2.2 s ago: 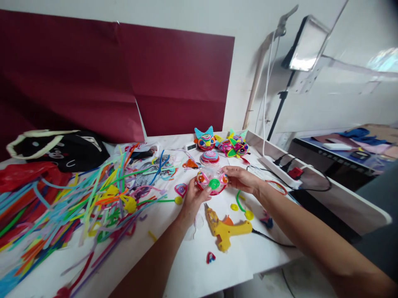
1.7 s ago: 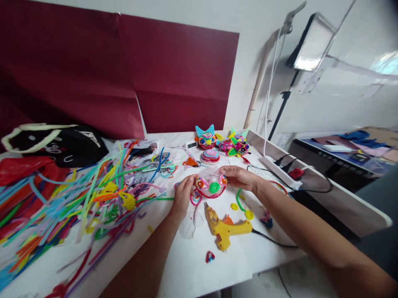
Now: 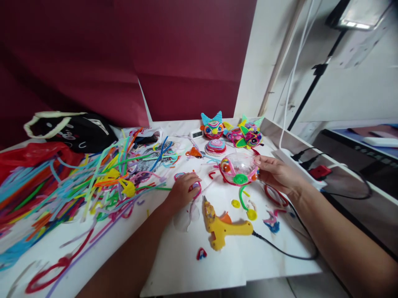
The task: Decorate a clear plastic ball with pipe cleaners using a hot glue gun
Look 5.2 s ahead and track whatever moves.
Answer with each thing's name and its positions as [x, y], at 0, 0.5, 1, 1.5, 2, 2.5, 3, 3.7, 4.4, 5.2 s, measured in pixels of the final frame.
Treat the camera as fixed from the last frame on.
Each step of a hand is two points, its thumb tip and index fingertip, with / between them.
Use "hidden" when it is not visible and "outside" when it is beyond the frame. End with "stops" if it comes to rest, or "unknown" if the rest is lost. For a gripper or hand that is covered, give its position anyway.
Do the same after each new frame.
clear plastic half ball with pipe cleaner face: [239, 169] [250, 168] [249, 173] [246, 177] [243, 180] [241, 182] [241, 182] [241, 178] [238, 176] [211, 178]
pink teardrop pipe cleaner pieces: [193, 185] [180, 176] [172, 176] [162, 168] stops
left hand: [199, 186]/[203, 184] [186, 175]/[189, 170] [180, 195]/[186, 185] [185, 195]/[194, 186] [177, 172]/[178, 168] [190, 187]/[192, 177] [175, 184]/[184, 187] [171, 189]/[172, 199] [181, 191]/[192, 191] [186, 181]/[191, 177]
right hand: [255, 164]/[255, 165] [269, 164]/[267, 164] [269, 167]/[264, 166] [263, 170]/[260, 170] [259, 172]/[256, 173] [255, 174]/[253, 174] [254, 173]/[253, 173] [255, 170]/[255, 171] [252, 171]/[252, 171] [222, 170]/[225, 170]

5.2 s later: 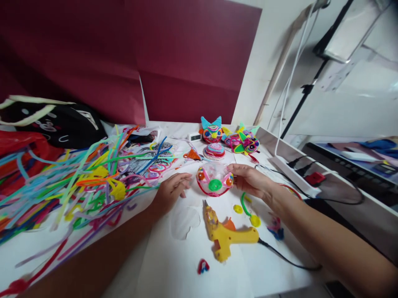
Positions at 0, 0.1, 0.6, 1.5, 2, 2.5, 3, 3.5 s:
clear plastic half ball with pipe cleaner face: [214, 180] [209, 178] [203, 179] [202, 181] stops
half ball with striped pipe cleaner rings: [214, 151] [214, 151] [214, 151] [214, 151] [214, 151] [214, 151] [211, 152] [215, 142]
left hand: [187, 182]/[191, 179] [188, 181]/[191, 176] [190, 180]/[189, 171] [194, 188]/[188, 171] [185, 178]/[187, 172] [183, 178]/[186, 174] [183, 179]/[186, 175] [185, 181]/[185, 175]
right hand: [226, 171]/[229, 172] [220, 171]/[223, 171] [212, 168]/[211, 169] [208, 162]/[211, 172] [207, 163]/[209, 171] [209, 159]/[212, 168] [212, 147]/[213, 144] [210, 149]/[216, 136]

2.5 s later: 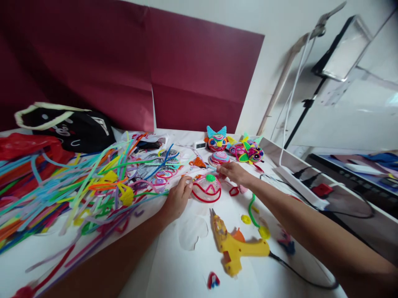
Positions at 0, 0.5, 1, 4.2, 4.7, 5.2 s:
clear plastic half ball with pipe cleaner face: [206, 187] [206, 188] [206, 188] [239, 212] [243, 207] [241, 212]
half ball with striped pipe cleaner rings: [219, 159] [216, 159] [221, 150] [248, 188] [252, 182] [247, 186]
right hand: [216, 167]/[219, 175] [217, 155]/[218, 152] [217, 157]/[222, 144] [261, 245]/[245, 177] [265, 240]/[251, 174] [263, 247]/[249, 176]

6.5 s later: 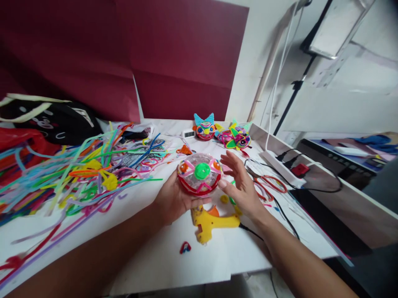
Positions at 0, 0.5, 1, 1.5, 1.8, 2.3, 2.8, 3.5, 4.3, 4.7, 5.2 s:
clear plastic half ball with pipe cleaner face: [200, 174] [205, 175] [216, 168] [216, 170] [220, 172] [233, 166] [203, 193] [200, 195] [202, 189] [206, 183] [203, 182]
left hand: [184, 165]/[203, 167] [186, 163]/[201, 161] [202, 190]/[196, 157] [200, 193]/[191, 159] [197, 190]/[189, 155] [183, 171]/[190, 153] [184, 177]/[195, 161] unknown
right hand: [218, 181]/[226, 152] [205, 194]/[217, 157] [213, 185]/[229, 153] [214, 187]/[225, 159] [218, 186]/[224, 159] [229, 185]/[240, 151] [210, 206]/[207, 179] [207, 210]/[198, 190] [208, 203]/[209, 172] [210, 199]/[215, 165] [207, 199]/[213, 163]

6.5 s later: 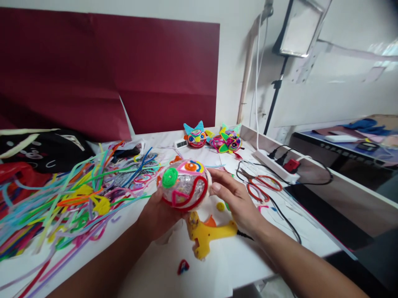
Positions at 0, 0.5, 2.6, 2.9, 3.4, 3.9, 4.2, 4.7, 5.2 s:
clear plastic half ball with pipe cleaner face: [184, 185] [189, 183] [194, 218] [194, 220] [196, 221] [196, 213] [198, 211] [193, 207] [197, 207]
left hand: [164, 185]/[186, 184] [175, 179]/[191, 180] [153, 206]/[176, 169] [164, 203]/[182, 175] [162, 195]/[187, 176] [168, 192]/[190, 182] [167, 188]/[182, 176] [166, 189]/[180, 171] [167, 180]/[184, 171]
right hand: [211, 186]/[205, 172] [203, 195]/[206, 169] [191, 244]/[216, 188] [190, 252]/[211, 191] [192, 258]/[216, 192] [191, 249]/[214, 187] [195, 239]/[212, 184] [194, 233]/[206, 181] [195, 231]/[206, 180]

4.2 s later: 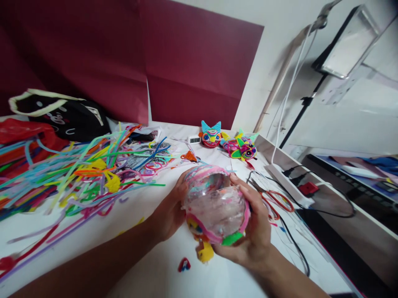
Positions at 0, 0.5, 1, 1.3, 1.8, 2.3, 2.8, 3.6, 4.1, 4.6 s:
clear plastic half ball with pipe cleaner face: [218, 213] [213, 208] [216, 209] [216, 204] [222, 206] [222, 212] [219, 213] [207, 211] stops
left hand: [190, 182]/[204, 173] [189, 183]/[201, 168] [190, 173]/[204, 168] [187, 170]/[211, 172] [189, 182]/[200, 175] [184, 169]/[206, 175] [193, 178]/[210, 175] [195, 182]/[206, 178] [197, 185]/[207, 182] unknown
right hand: [208, 240]/[242, 190] [207, 234]/[235, 186] [208, 232]/[231, 183] [210, 226]/[231, 180] [215, 230]/[234, 180] [214, 237]/[235, 181] [213, 236]/[233, 183] [211, 238]/[220, 189] stops

